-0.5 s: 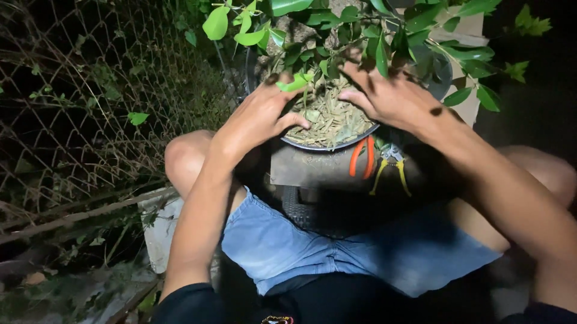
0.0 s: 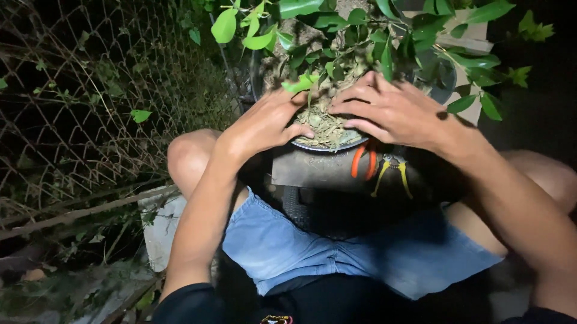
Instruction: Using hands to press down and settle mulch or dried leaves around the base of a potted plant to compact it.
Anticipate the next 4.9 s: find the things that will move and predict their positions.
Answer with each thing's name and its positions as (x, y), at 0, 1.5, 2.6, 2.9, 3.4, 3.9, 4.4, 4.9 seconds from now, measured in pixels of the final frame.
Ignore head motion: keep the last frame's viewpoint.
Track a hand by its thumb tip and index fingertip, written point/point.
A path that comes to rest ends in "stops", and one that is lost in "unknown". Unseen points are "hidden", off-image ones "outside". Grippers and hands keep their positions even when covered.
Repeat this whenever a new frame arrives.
left hand: (315, 135)/(311, 104) (303, 133)/(302, 99) (309, 112)/(308, 98) (302, 108)/(306, 91) stops
right hand: (346, 124)/(336, 111) (355, 123)/(362, 95) (336, 121)/(341, 108) (351, 105)/(351, 96) (347, 113)/(349, 114) (334, 122)/(336, 114) (337, 117)/(337, 114) (337, 118)/(339, 113)

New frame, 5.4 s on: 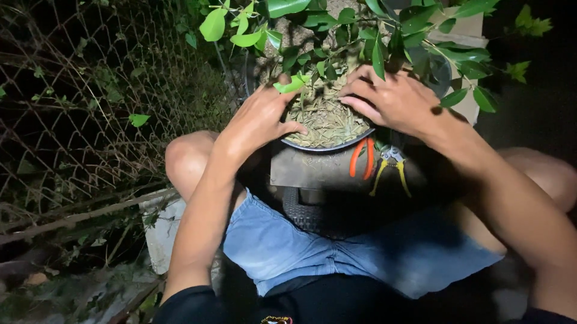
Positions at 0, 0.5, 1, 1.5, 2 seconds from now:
left hand: (303, 135)/(303, 89) (304, 132)/(304, 89) (301, 131)/(298, 89) (301, 140)/(293, 87) (314, 116)/(301, 103)
right hand: (349, 101)/(347, 92) (336, 114)/(339, 103) (349, 93)/(361, 78) (350, 124)/(349, 74) (341, 112)/(334, 91)

